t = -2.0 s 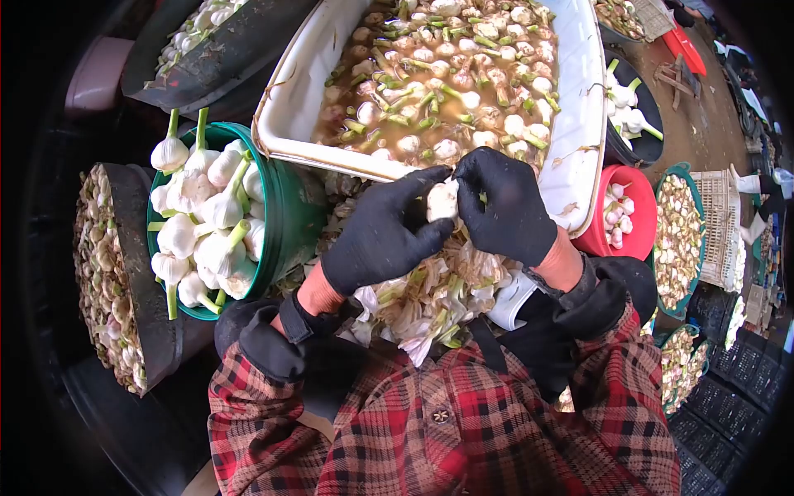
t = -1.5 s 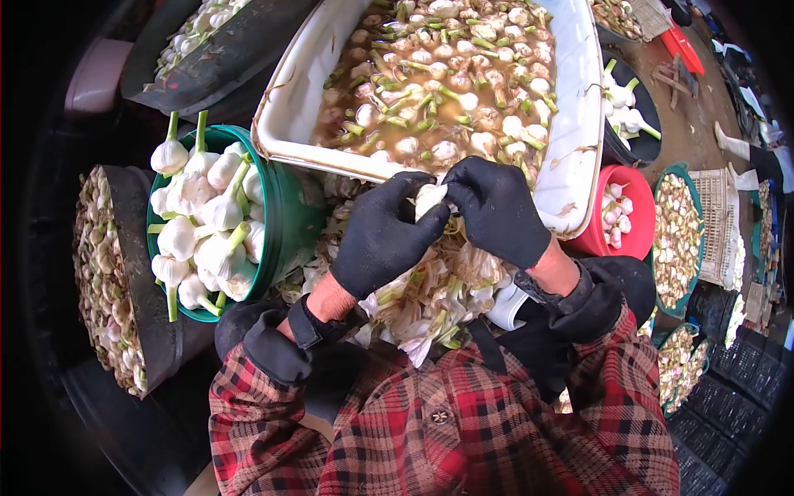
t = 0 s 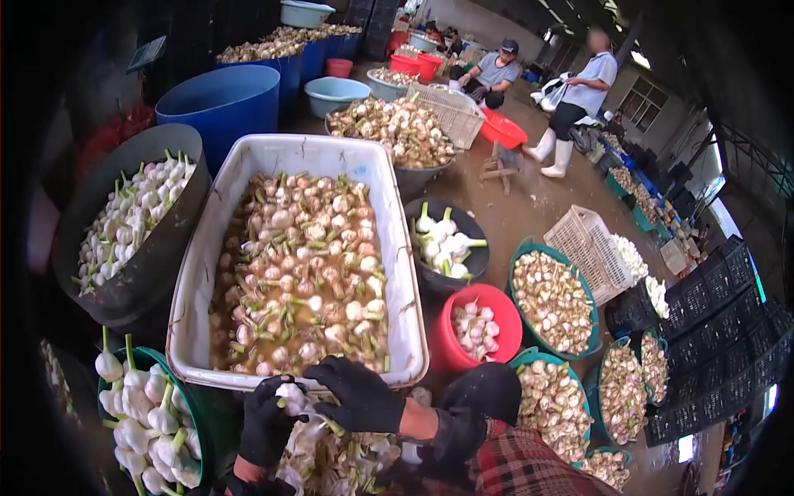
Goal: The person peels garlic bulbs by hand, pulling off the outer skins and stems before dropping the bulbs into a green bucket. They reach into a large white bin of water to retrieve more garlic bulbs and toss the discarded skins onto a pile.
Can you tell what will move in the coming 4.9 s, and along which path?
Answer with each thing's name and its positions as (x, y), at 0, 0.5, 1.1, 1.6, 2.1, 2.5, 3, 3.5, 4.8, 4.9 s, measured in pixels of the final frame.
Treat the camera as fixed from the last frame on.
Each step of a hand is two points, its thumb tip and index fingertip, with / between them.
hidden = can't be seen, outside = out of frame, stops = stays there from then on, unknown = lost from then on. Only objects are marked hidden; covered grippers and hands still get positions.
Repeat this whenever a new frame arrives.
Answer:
small white garlic bulb: (293, 398) (338, 398) hidden hidden hidden hidden hidden hidden hidden hidden
large garlic bulb: hidden hidden hidden (310, 338) (304, 340) (299, 342) (269, 375) (252, 370) (287, 396) (289, 401)
left hand: (295, 403)/(288, 381) (345, 432)/(340, 413) (352, 463)/(344, 443) (344, 466)/(340, 449) (345, 465)/(344, 451) (343, 452)/(338, 439) (273, 382)/(257, 359) (258, 380)/(236, 356) (294, 413)/(281, 379) (299, 420)/(285, 381)
right hand: (316, 402)/(306, 375) (352, 383)/(346, 381) (344, 348)/(326, 328) (317, 344)/(300, 324) (319, 325)/(305, 323) (310, 345)/(292, 334) (284, 376)/(270, 347) (293, 369)/(279, 356) (316, 366)/(317, 363) (332, 358)/(332, 356)

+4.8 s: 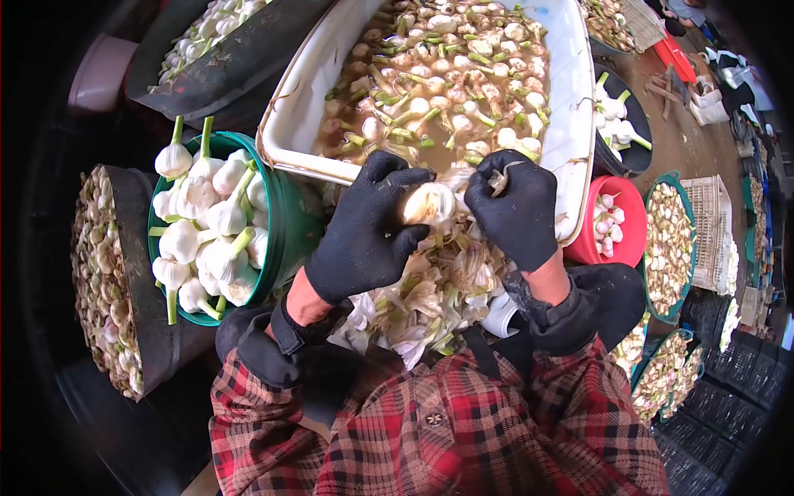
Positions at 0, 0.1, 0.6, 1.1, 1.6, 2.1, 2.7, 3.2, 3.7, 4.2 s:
large garlic bulb: (428, 206) (432, 213) (433, 197) (414, 186) (425, 200) (418, 200) (417, 217) (426, 223) (430, 223) (439, 237)
left hand: (427, 233)/(430, 178) (434, 244)/(438, 183) (410, 195)/(428, 163) (414, 205)/(402, 155) (418, 219)/(418, 176) (397, 203)/(399, 163) (403, 211)/(436, 166) (429, 215)/(441, 177) (446, 229)/(423, 163) (447, 266)/(439, 159)
right hand: (478, 178)/(484, 174) (497, 176)/(499, 174) (465, 207)/(469, 178) (451, 193)/(457, 173) (462, 201)/(470, 198) (508, 206)/(510, 205) (452, 220)/(452, 197) (457, 213)/(459, 202) (462, 228)/(457, 212) (467, 213)/(468, 201)

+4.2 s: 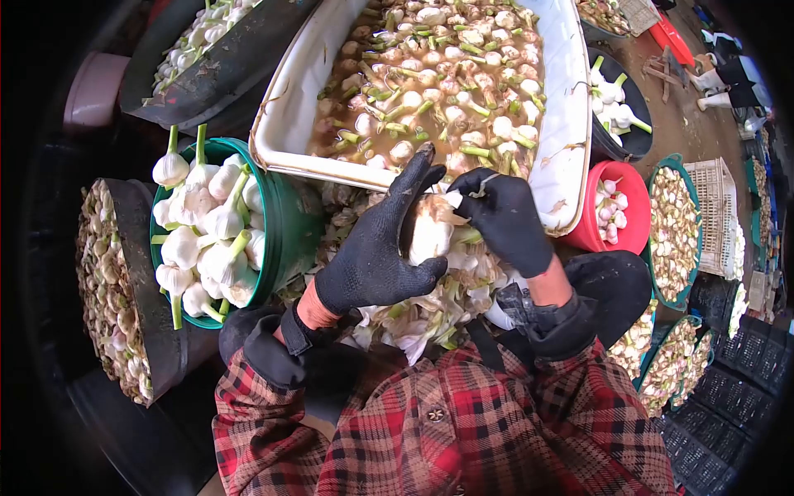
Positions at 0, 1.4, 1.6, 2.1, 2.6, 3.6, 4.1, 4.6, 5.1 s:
large garlic bulb: (429, 229) (447, 195) (432, 213) (397, 220) (355, 182) (606, 101) hidden hidden hidden
garlic bulb with thick green stem: (502, 126) (502, 126) (502, 126) (502, 126) (502, 126) (502, 126) (499, 128) (493, 141) (495, 136)
large white garlic skin: hidden hidden hidden (477, 245) (623, 360) (412, 300) stops
left hand: (439, 259)/(425, 151) (420, 226)/(403, 153) (409, 208)/(404, 186) (348, 155)/(366, 161) (301, 149)/(316, 150) (455, 261)/(459, 244) (396, 452)/(468, 422) outside (338, 247)/(351, 210)
right hand: (460, 204)/(459, 192) (484, 171)/(476, 179) (461, 184)/(457, 192) (512, 219)/(483, 208) (508, 341)/(557, 298) (582, 117)/(594, 84) (507, 147)/(505, 140) (525, 154)/(526, 147) (532, 156)/(531, 145)

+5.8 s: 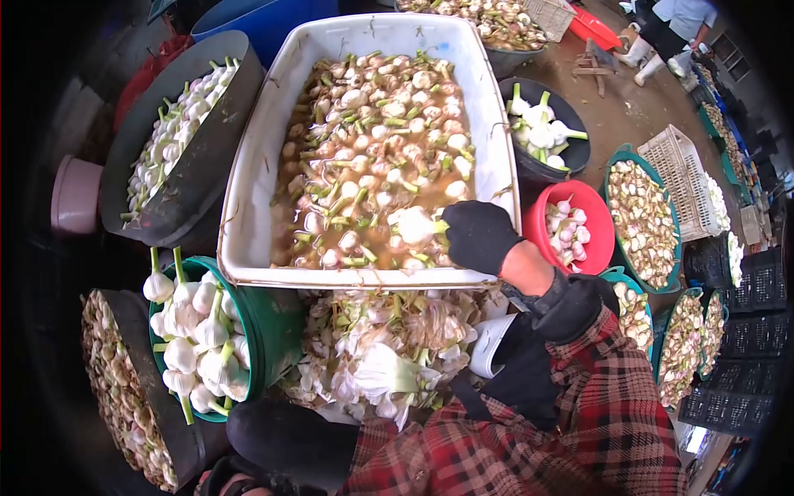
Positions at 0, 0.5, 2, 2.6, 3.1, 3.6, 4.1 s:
garlic bulb with thick green stem: (414, 226) (414, 234) (325, 267) (347, 278) (344, 280) (354, 289) (363, 303)
left hand: (377, 495)/(418, 467) (401, 490)/(444, 461) (339, 284)/(308, 253) (351, 296)/(333, 261) (344, 297)/(334, 261) (367, 300)/(351, 259) (370, 327)/(346, 252)
right hand: (453, 236)/(453, 230) (453, 246)/(451, 237) (358, 261)/(356, 251) (376, 270)/(382, 267) (400, 242)/(392, 230) (381, 281)/(378, 276) (382, 276)/(385, 272)

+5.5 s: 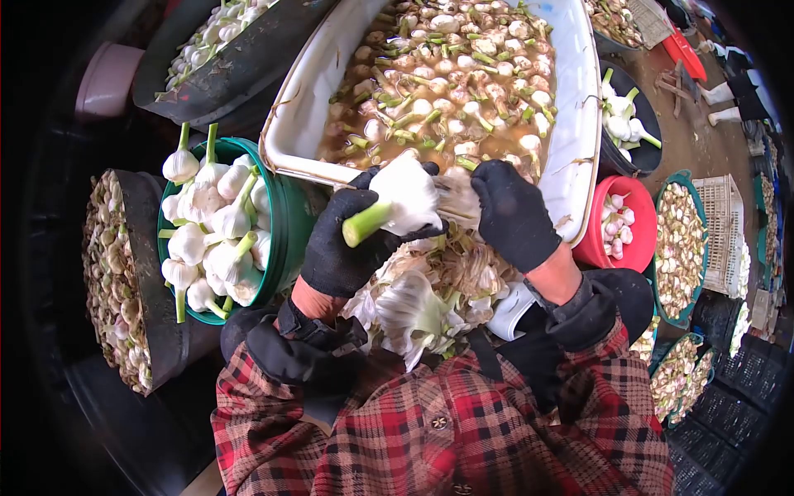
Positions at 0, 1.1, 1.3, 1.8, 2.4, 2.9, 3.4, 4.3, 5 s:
garlic bulb with thick green stem: (404, 196) (411, 192) (387, 183) (406, 213) (407, 212) (407, 214) (421, 221) (414, 187) (427, 200)
left hand: (403, 236)/(386, 203) (428, 211)/(407, 163) (402, 186)/(393, 157) (409, 216)/(407, 187) (422, 207)/(405, 185) (421, 202)/(403, 188) (426, 216)/(427, 185) (402, 185)/(395, 189) (411, 194)/(404, 201)
right hand: (485, 190)/(481, 179) (452, 210)/(455, 200) (446, 272)/(445, 261) (436, 226)/(434, 207) (440, 232)/(442, 225) (450, 241)/(442, 231) (450, 236)/(454, 229) (425, 219)/(444, 206) (447, 222)/(456, 220)

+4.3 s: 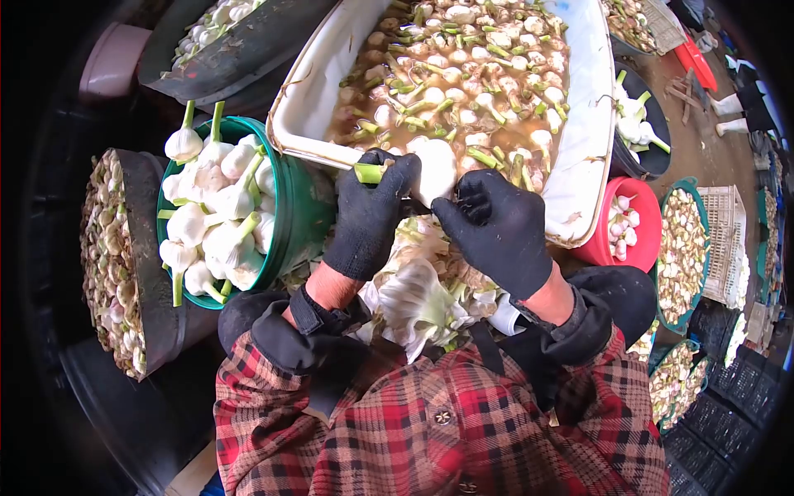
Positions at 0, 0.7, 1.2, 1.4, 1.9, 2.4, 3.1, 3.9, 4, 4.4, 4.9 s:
garlic bulb with thick green stem: (431, 172) (442, 186) (441, 181) (410, 148) hidden hidden hidden hidden hidden hidden hidden
small brownish garlic bulb: hidden hidden hidden hidden hidden hidden (437, 104) (414, 156) (416, 158) (416, 167) (432, 176)
left hand: (419, 169)/(410, 174) (426, 179)/(417, 186) (416, 172)/(415, 175) (383, 136)/(390, 134) (375, 93)/(373, 82) (452, 305)/(463, 288) (430, 167)/(405, 131) (423, 173)/(409, 141) (421, 174)/(408, 143) (426, 182)/(412, 149) (436, 186)/(433, 154)
right hand: (440, 205)/(460, 194) (462, 210)/(472, 208) (490, 183)/(491, 174) (482, 194)/(481, 182) (470, 228)/(466, 218) (463, 86)/(463, 71) (443, 95)/(449, 75) (446, 161)/(447, 145) (447, 165)/(447, 153) (449, 165)/(451, 160) (482, 156)/(488, 154)

